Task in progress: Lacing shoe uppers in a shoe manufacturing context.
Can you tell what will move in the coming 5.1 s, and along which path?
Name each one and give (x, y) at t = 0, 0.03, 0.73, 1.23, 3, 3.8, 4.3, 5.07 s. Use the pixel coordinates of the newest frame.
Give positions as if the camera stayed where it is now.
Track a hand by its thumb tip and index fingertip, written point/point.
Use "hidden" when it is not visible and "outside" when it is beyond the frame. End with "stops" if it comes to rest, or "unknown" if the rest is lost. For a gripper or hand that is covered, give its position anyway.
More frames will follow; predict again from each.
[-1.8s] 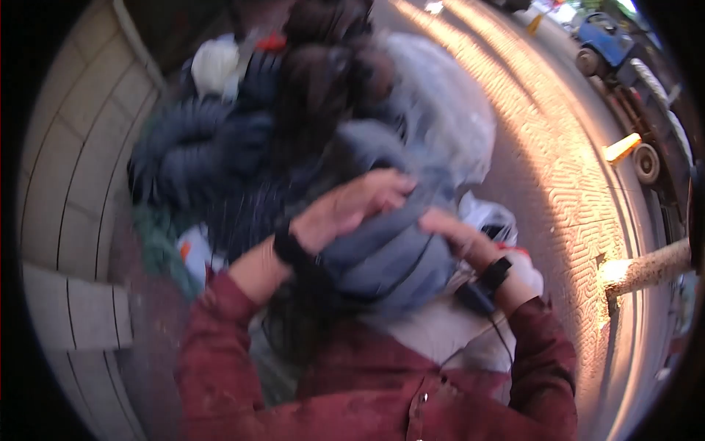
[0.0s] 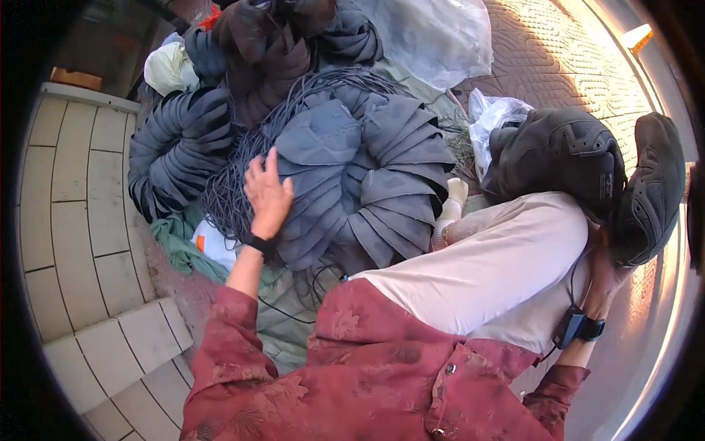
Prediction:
nested stack of grey shoe uppers: (584, 171) (588, 175) (584, 184) (576, 184) (577, 188) (564, 126) (591, 156) (575, 132)
ring of grey shoe uppers: (358, 182) (358, 182) (355, 171) (337, 163) (356, 195) (344, 188) stops
large bundle of grey shoelaces: (237, 182) (237, 182) (237, 182) (237, 182) (237, 182) (237, 182) (241, 180) (190, 192)
left hand: (295, 178)/(283, 152) (300, 170)/(292, 140) (359, 143)/(353, 132) (320, 102)/(320, 94) (375, 200)/(370, 200) (291, 234)/(298, 223) (281, 182)/(252, 171) (152, 196)/(150, 192)
right hand: (609, 233)/(625, 220) (605, 233)/(626, 222) (627, 258)/(626, 239) (638, 258)/(634, 239) (633, 251)/(628, 233) (648, 189)/(629, 167) (652, 219)/(648, 203) (648, 190)/(631, 173)

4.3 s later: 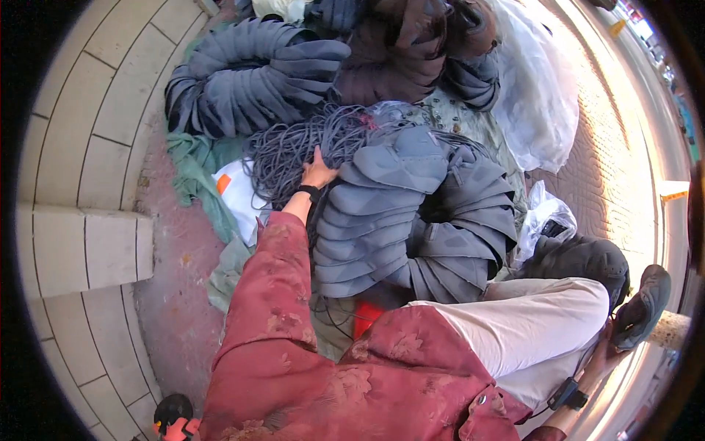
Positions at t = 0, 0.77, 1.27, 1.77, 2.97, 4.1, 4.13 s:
nested stack of grey shoe uppers: (600, 272) (597, 251) (591, 246) (597, 242) (617, 266) (615, 240) (619, 237)
large bundle of grey shoelaces: (303, 149) (266, 132) (214, 98) hidden (226, 282) stops
left hand: (339, 171)/(311, 145) (212, 110)/(208, 104) unknown
right hand: (625, 331)/(625, 320) (630, 311)/(622, 295) (630, 308)/(623, 288) (630, 304)/(622, 281) (611, 314)/(620, 308) (653, 282)/(642, 248) (657, 279)/(645, 243)

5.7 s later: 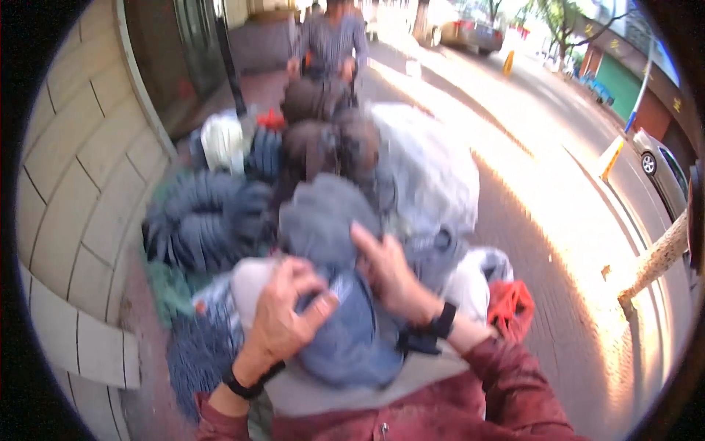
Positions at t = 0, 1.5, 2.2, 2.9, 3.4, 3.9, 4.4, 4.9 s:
nested stack of grey shoe uppers: (342, 281) (354, 299) (361, 307) (376, 300) (373, 302) (371, 298) (361, 298) (357, 296)
single grey shoelace: hidden (512, 339) (512, 339) (484, 325) (551, 259) hidden hidden hidden
left hand: (333, 303)/(322, 285) (321, 284)/(319, 282) (291, 289)/(306, 251) (340, 241)/(350, 241) (331, 253)/(345, 244) (327, 243)/(329, 226) (312, 231)/(317, 223) (282, 224)/(292, 216)
right hand: (358, 230)/(363, 242) (429, 299)/(423, 246) (476, 336)/(478, 283) (473, 279)/(475, 273) (600, 197)/(599, 196) (467, 248)/(461, 245) (388, 350)/(387, 347) (392, 325)/(395, 341)

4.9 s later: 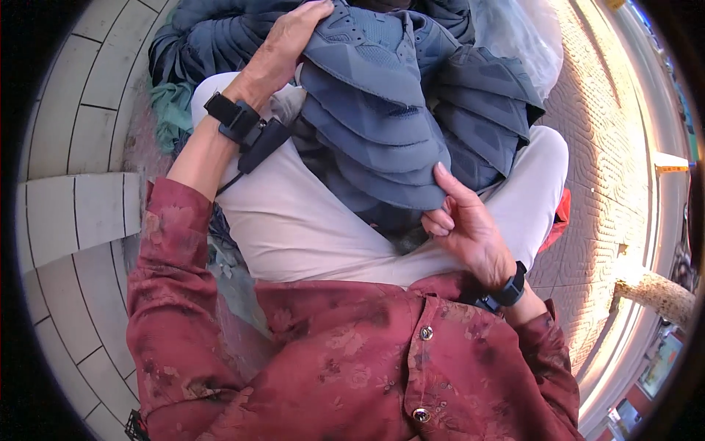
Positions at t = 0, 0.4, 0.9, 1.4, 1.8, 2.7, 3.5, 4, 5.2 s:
nested stack of grey shoe uppers: (402, 110) (390, 111) (400, 107) (403, 116) (409, 133) (439, 132) (439, 143) (425, 110) (458, 133)
left hand: (313, 2)/outside (355, 11)/outside (356, 28)/(358, 6) (357, 38)/(353, 16) (371, 75)/(363, 37) (411, 111)/(414, 65) (468, 113)/(453, 64) (222, 155)/(213, 155) unknown
right hand: (440, 167)/(436, 190) (339, 191)/(351, 211) (371, 199)/(379, 196) (401, 201)/(407, 197) (428, 216)/(432, 217) (507, 129)/(512, 113) (460, 50)/(446, 45) (460, 50)/(451, 54) outside

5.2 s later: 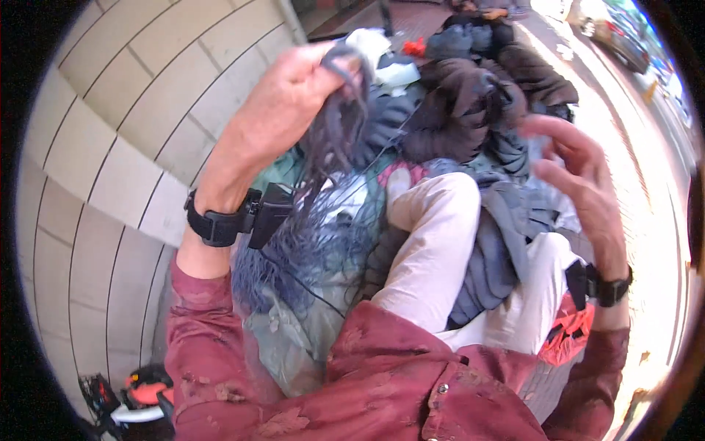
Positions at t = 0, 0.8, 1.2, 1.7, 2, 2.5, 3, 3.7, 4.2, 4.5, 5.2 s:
nested stack of grey shoe uppers: (501, 248) (501, 248) (501, 248) (501, 248) (501, 248) (501, 248) (501, 248) (501, 248) (488, 242) (491, 241) (471, 245)
small bunch of grey shoelaces: (336, 127) (613, 218) (622, 230) (628, 264) outside (527, 28) hidden hidden hidden hidden hidden
single grey shoelace: hidden hidden hidden hidden hidden (579, 268) (512, 258) (498, 285) (450, 304) (471, 311) (496, 307)
left hand: (354, 66)/(347, 86) (487, 276)/(495, 260) (583, 259)/(577, 258) (499, 220)/(507, 223) (453, 217)/(462, 222) (533, 262)/(563, 223) (418, 194)/(424, 211) (318, 223)/(307, 226) (501, 195)/(499, 179) (470, 204)/(480, 191) (460, 245)/(477, 220)

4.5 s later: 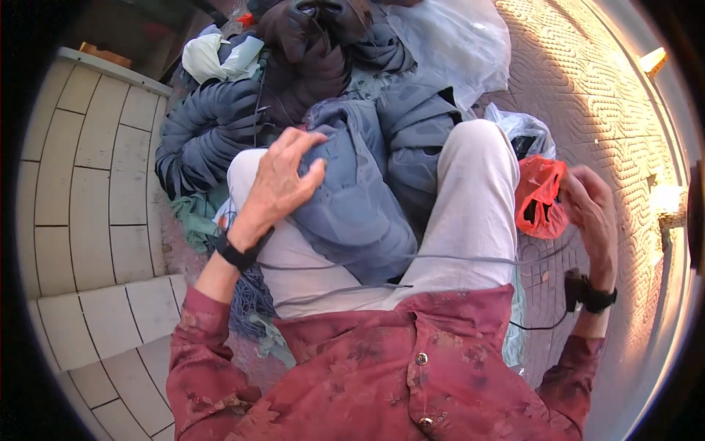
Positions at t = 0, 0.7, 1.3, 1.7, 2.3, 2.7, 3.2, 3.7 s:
nested stack of grey shoe uppers: (369, 182) (358, 192) (357, 193) (360, 199) (375, 197) (378, 189) (359, 207) (372, 204)
left hand: (318, 163)/(322, 140) (330, 214)/(329, 179) (341, 239)/(339, 203) (313, 245)/(290, 207) (314, 240)/(341, 234) (284, 219)/(302, 205) (322, 225)/(290, 191) (339, 239)/(314, 194)
right hand: (568, 177)/(562, 186) (333, 170)/(325, 157) (354, 185)/(337, 170) (347, 182)/(330, 162) (368, 141)/(365, 125) (368, 138)/(370, 120) (348, 167)/(351, 153) (374, 170)/(368, 152)

